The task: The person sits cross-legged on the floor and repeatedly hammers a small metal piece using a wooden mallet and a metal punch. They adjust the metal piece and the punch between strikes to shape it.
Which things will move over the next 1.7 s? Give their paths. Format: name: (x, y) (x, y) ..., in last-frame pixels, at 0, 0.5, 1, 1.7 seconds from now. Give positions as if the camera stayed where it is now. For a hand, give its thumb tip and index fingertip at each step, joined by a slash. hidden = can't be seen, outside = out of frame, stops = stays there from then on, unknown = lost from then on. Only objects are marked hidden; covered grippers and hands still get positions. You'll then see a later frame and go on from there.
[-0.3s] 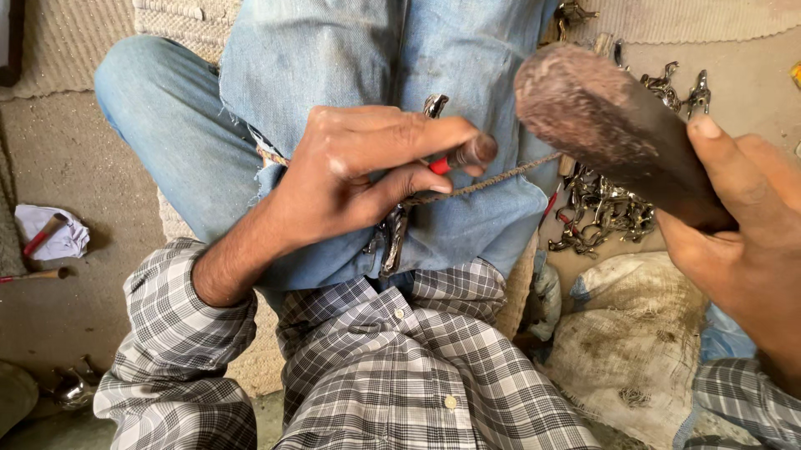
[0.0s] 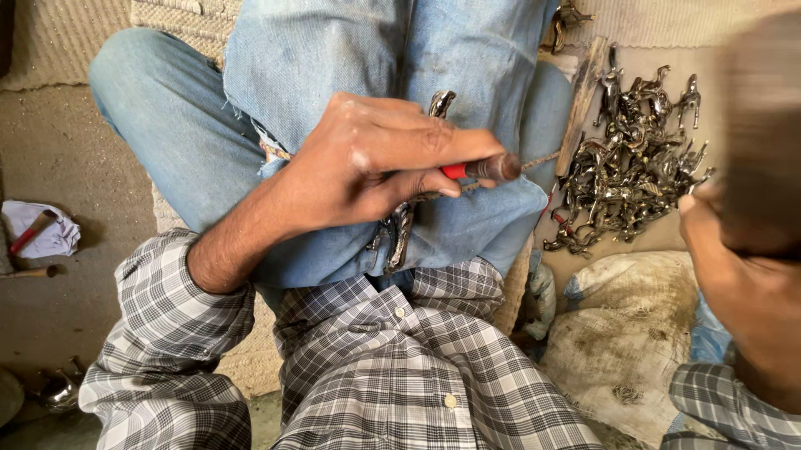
dark wooden mallet: (760, 144) (708, 214) (680, 272) (616, 230)
metal punch with red band: (466, 170) (478, 187) (483, 212) (466, 204)
left hand: (453, 181)/(492, 139) (447, 181)/(518, 166) (442, 208)/(530, 202) (430, 190)/(493, 178)
right hand: (694, 226)/(725, 208) (636, 229)/(703, 200) (621, 232)/(670, 217) (656, 225)/(679, 223)

